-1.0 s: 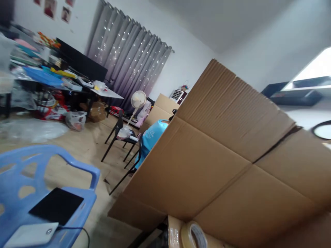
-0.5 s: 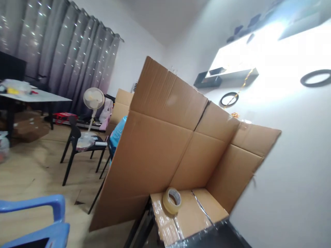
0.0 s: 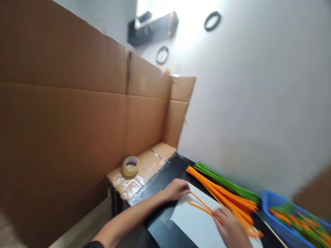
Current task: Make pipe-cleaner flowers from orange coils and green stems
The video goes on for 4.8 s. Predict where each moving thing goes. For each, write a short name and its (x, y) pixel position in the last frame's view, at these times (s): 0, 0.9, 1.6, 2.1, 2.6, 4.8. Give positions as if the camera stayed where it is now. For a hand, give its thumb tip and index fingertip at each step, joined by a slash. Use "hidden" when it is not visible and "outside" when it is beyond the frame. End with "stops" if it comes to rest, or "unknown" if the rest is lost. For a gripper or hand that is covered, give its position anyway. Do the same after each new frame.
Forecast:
orange pipe cleaner: (200, 201) (179, 176) (176, 188) (175, 189) (175, 189) hidden
orange pipe cleaner: hidden (246, 244) (214, 199) (210, 201) (213, 200) hidden
left hand: (193, 195)/(191, 194) (182, 140)/(180, 142) (209, 195)/(202, 183) (210, 197)/(203, 187) (212, 200)/(209, 198) unknown

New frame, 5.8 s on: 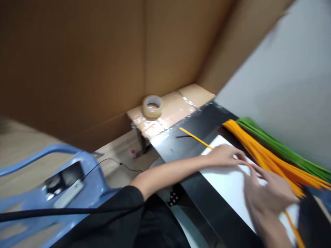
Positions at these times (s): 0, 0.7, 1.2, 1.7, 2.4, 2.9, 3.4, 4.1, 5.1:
orange pipe cleaner: (205, 144) (215, 138) (226, 129) (218, 137) (233, 139) (227, 136) (225, 140) (224, 141) (214, 135)
orange pipe cleaner: (290, 220) (306, 233) outside (313, 208) outside (329, 241) (313, 214) (313, 209) (308, 219)
left hand: (251, 167)/(246, 165) (254, 164)/(254, 167) (249, 166)/(252, 174) (249, 163)/(246, 164) (260, 163)/(265, 172) (255, 161)/(258, 167) (261, 169)/(249, 171) (254, 170)/(246, 170) (237, 156)/(237, 160)
right hand: (253, 165)/(252, 166) (263, 168)/(253, 164) (256, 175)/(252, 177) (253, 168)/(247, 167) (273, 173)/(264, 176) (267, 169)/(258, 174) (263, 168)/(251, 173) (259, 168)/(250, 174) (262, 167)/(254, 173)

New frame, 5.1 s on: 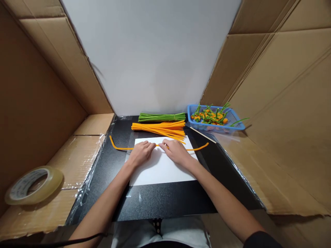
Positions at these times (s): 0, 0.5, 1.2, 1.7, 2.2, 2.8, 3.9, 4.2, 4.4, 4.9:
orange pipe cleaner: (127, 149) (121, 143) (118, 139) (124, 139) (108, 130) (108, 128) (117, 120) (102, 115) (131, 114) (136, 114)
orange pipe cleaner: (189, 150) (175, 147) (170, 147) (171, 150) (131, 166) (129, 163) (138, 144) (142, 131) (162, 125) (162, 122)
thin wooden stick: (203, 135) (203, 135) (202, 136) (202, 139) (163, 140) (157, 146) hidden hidden hidden hidden
left hand: (150, 147)/(153, 149) (147, 144)/(151, 142) (140, 142)/(145, 141) (154, 147)/(157, 142) (161, 146)/(162, 145) (161, 145)/(160, 146) (162, 158)/(160, 160) (158, 153)/(166, 149) (160, 154)/(163, 150) (161, 152)/(163, 151)
right hand: (160, 144)/(163, 149) (198, 139)/(198, 138) (202, 136)/(203, 137) (189, 140)/(194, 143) (165, 139)/(162, 142) (161, 144)/(159, 143) (160, 166)/(161, 167) (159, 159)/(162, 162) (160, 151)/(165, 157) (161, 148)/(161, 146)

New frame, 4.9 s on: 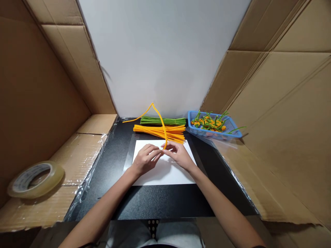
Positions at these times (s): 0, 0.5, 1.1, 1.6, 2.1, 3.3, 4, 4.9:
orange pipe cleaner: (163, 125) (194, 169) (191, 172) (174, 143) (177, 141) (192, 154) (189, 151) (180, 139)
thin wooden stick: hidden hidden (171, 136) (172, 141) (165, 134) (172, 141) (171, 139) (173, 167)
left hand: (161, 154)/(164, 153) (160, 151)/(161, 151) (156, 146)/(157, 148) (160, 146)/(159, 155) (162, 151)/(157, 156) (161, 152)/(159, 154) (161, 149)/(162, 151) (160, 161)/(157, 163)
right hand: (162, 150)/(161, 148) (163, 147)/(164, 148) (160, 150)/(158, 150) (162, 150)/(161, 149) (162, 148)/(163, 148) (162, 150)/(166, 151) (162, 154)/(166, 151) (163, 159)/(163, 157)

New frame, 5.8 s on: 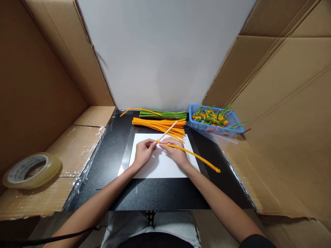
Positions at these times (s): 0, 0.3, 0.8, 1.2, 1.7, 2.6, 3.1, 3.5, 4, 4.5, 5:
orange pipe cleaner: (189, 152) (179, 141) (175, 136) (187, 142) (175, 142) (174, 142) (175, 144) (167, 145) (171, 150) (169, 151) (168, 145)
thin wooden stick: (167, 132) (173, 136) (171, 134) (169, 133) (173, 133) (168, 130) (169, 131) (171, 131) (177, 154) (179, 147) (174, 144)
left hand: (159, 142)/(159, 144) (161, 145)/(159, 150) (159, 156)/(161, 159) (159, 146)/(157, 149) (161, 142)/(156, 148) (159, 140)/(156, 147) (158, 152)/(159, 156) (159, 143)/(156, 150) (160, 156)/(160, 159) (165, 151)/(160, 158) (154, 151)/(159, 151)
right hand: (159, 145)/(159, 144) (163, 146)/(163, 145) (161, 154)/(162, 153) (162, 142)/(161, 143) (164, 143)/(165, 144) (164, 140)/(164, 141) (162, 152)/(165, 152) (167, 147)/(168, 148) (170, 148)/(171, 146) (173, 153)/(177, 151) (169, 146)/(170, 146)

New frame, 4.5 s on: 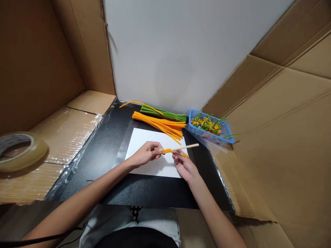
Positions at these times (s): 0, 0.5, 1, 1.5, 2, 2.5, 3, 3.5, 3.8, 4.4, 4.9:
orange pipe cleaner: (169, 151) (168, 144) (167, 147) (170, 159) (169, 154) (169, 151) (168, 167) (163, 152) (161, 144) (166, 146) (169, 150)
thin wooden stick: (180, 148) (172, 144) (175, 144) (183, 159) (173, 153) (177, 145) (182, 167) (171, 151) (170, 137) (173, 136) (180, 143)
left hand: (167, 150)/(160, 156) (152, 148)/(156, 149) (153, 146)/(157, 149) (165, 159)/(163, 166) (155, 158)/(161, 156) (165, 153)/(164, 159) (165, 167)/(159, 173) (151, 154)/(155, 154) (157, 147)/(157, 152) (167, 149)/(165, 154) (167, 154)/(163, 159)
right hand: (172, 153)/(175, 151) (170, 146)/(171, 145) (170, 151)/(171, 149) (172, 158)/(174, 155) (174, 152)/(173, 153) (173, 155)/(174, 155) (172, 162)/(173, 162) (169, 151)/(165, 151) (166, 144)/(162, 143) (171, 141)/(172, 140) (174, 147)/(170, 141)

